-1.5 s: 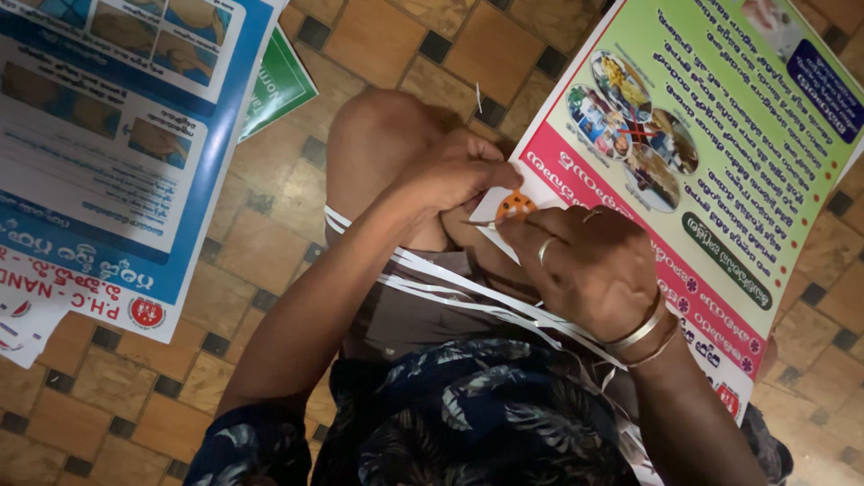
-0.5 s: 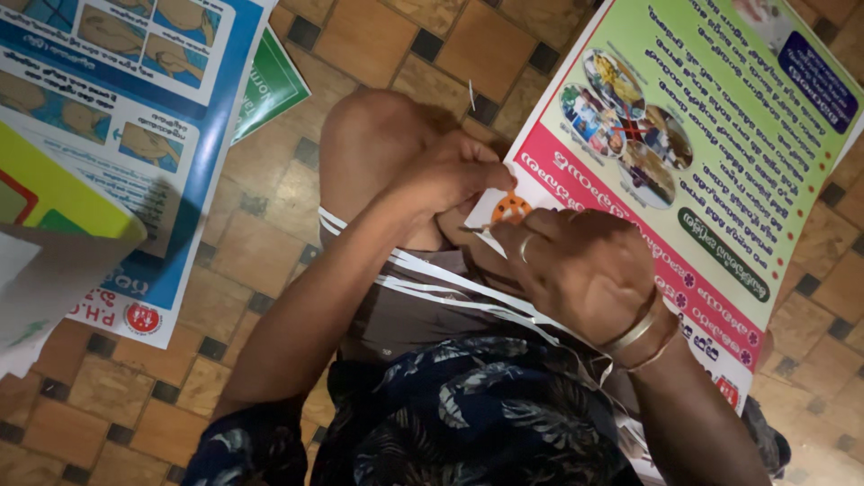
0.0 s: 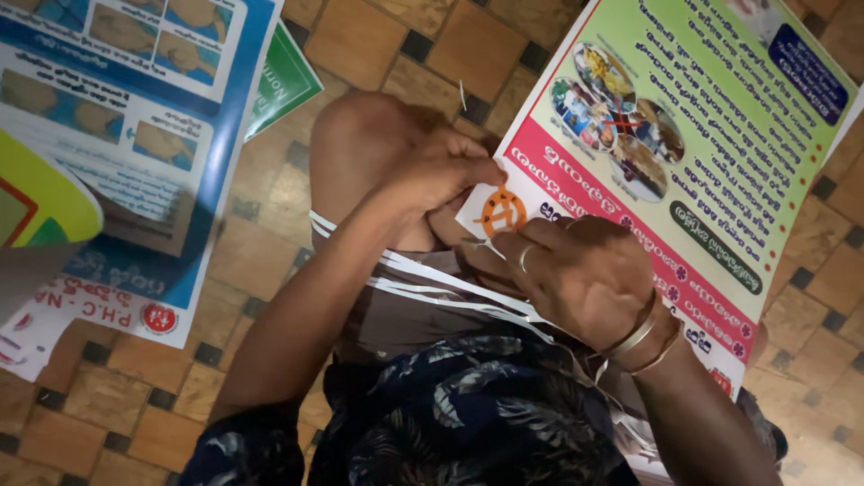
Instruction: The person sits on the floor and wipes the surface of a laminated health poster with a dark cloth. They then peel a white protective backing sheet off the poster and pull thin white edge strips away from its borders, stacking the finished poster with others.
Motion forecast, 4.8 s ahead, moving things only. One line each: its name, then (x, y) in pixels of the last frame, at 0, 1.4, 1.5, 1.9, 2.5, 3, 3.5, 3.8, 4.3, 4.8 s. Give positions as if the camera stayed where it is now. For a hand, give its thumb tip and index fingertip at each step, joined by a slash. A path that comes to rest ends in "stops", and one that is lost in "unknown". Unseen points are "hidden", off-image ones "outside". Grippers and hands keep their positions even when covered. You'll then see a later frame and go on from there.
green and pink health poster: (689, 151) (696, 153) (699, 152) (693, 163) (678, 170) (642, 162) (684, 165) (737, 218) (745, 299) (660, 219)
thin metal cutter knife: (486, 244) hidden hidden hidden hidden hidden (788, 468) (799, 452) (817, 426) (835, 399)
left hand: (498, 172)/(500, 181) (496, 177)/(492, 178) (496, 177)/(491, 175) (485, 175)/(480, 170) (470, 174)/(467, 174) (465, 173)/(462, 170) (467, 237)/(487, 192) (591, 331)/(589, 334) (632, 203)/(639, 204) (545, 263)/(540, 256)
right hand: (502, 266)/(499, 246) (609, 338)/(582, 302) (624, 350)/(592, 306) (646, 365)/(647, 348) (709, 403)/(723, 410) (814, 460)/(814, 452) (770, 440)/(742, 439) (764, 453)/(754, 431) (742, 470)/(747, 451) (787, 376)/(780, 343)

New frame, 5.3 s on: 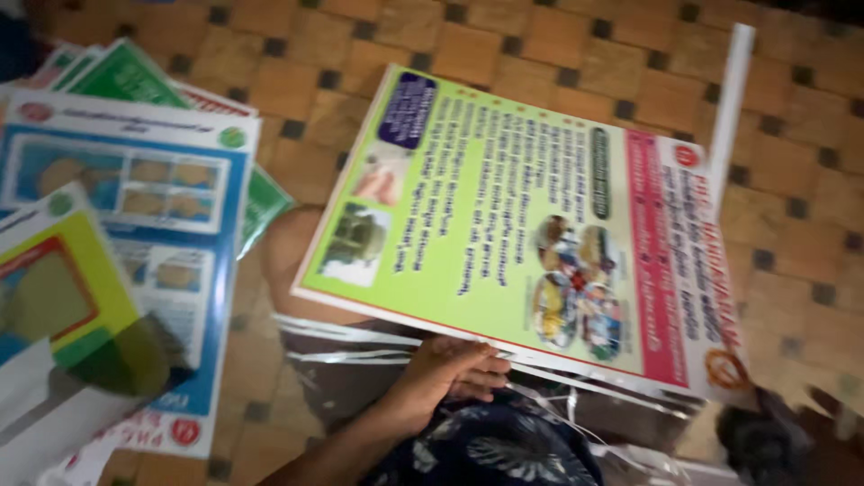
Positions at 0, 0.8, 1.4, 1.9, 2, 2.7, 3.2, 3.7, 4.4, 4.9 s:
green and pink health poster: (520, 229) (555, 221) (558, 223) (559, 224) (560, 225) (554, 228) (542, 214) (527, 224) (493, 227) (483, 219)
thin metal cutter knife: (705, 339) (515, 286) (324, 291) (299, 295) hidden hidden hidden hidden hidden (653, 377)
long white edge strip: hidden (514, 347) (530, 343) (387, 313) (377, 312) (370, 309) (391, 318) (404, 335) (421, 343) (417, 346)
left hand: (480, 345)/(494, 352) (318, 299)/(326, 300) (308, 296)/(313, 297) (306, 300)/(308, 299) (304, 300)/(307, 302) (304, 302)/(305, 302) (297, 314)/(301, 313) (288, 325)/(288, 326) (283, 328)/(282, 325) (267, 315)/(276, 327)
right hand: (794, 384)/(781, 358) (517, 312)/(513, 276) (352, 306)/(325, 291) (332, 304)/(304, 292) (331, 302)/(301, 292) (320, 319)/(315, 303) (412, 320)/(385, 314) (506, 343)/(480, 336) (597, 363)/(601, 362) (685, 378)/(688, 377)

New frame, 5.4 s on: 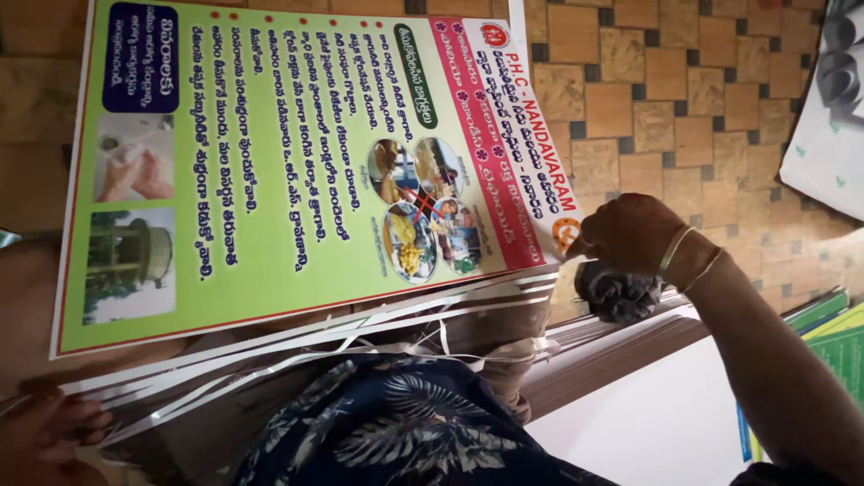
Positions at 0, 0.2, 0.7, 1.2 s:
thin metal cutter knife: (568, 257) (599, 247) (662, 223) (629, 254)
left hand: (73, 367)/(108, 380) (41, 369)/(71, 375) outside/(2, 386) (31, 267)/(45, 260)
right hand: (588, 255)/(580, 255) (632, 249)/(620, 247) (674, 237)/(664, 227) (596, 249)/(591, 252)

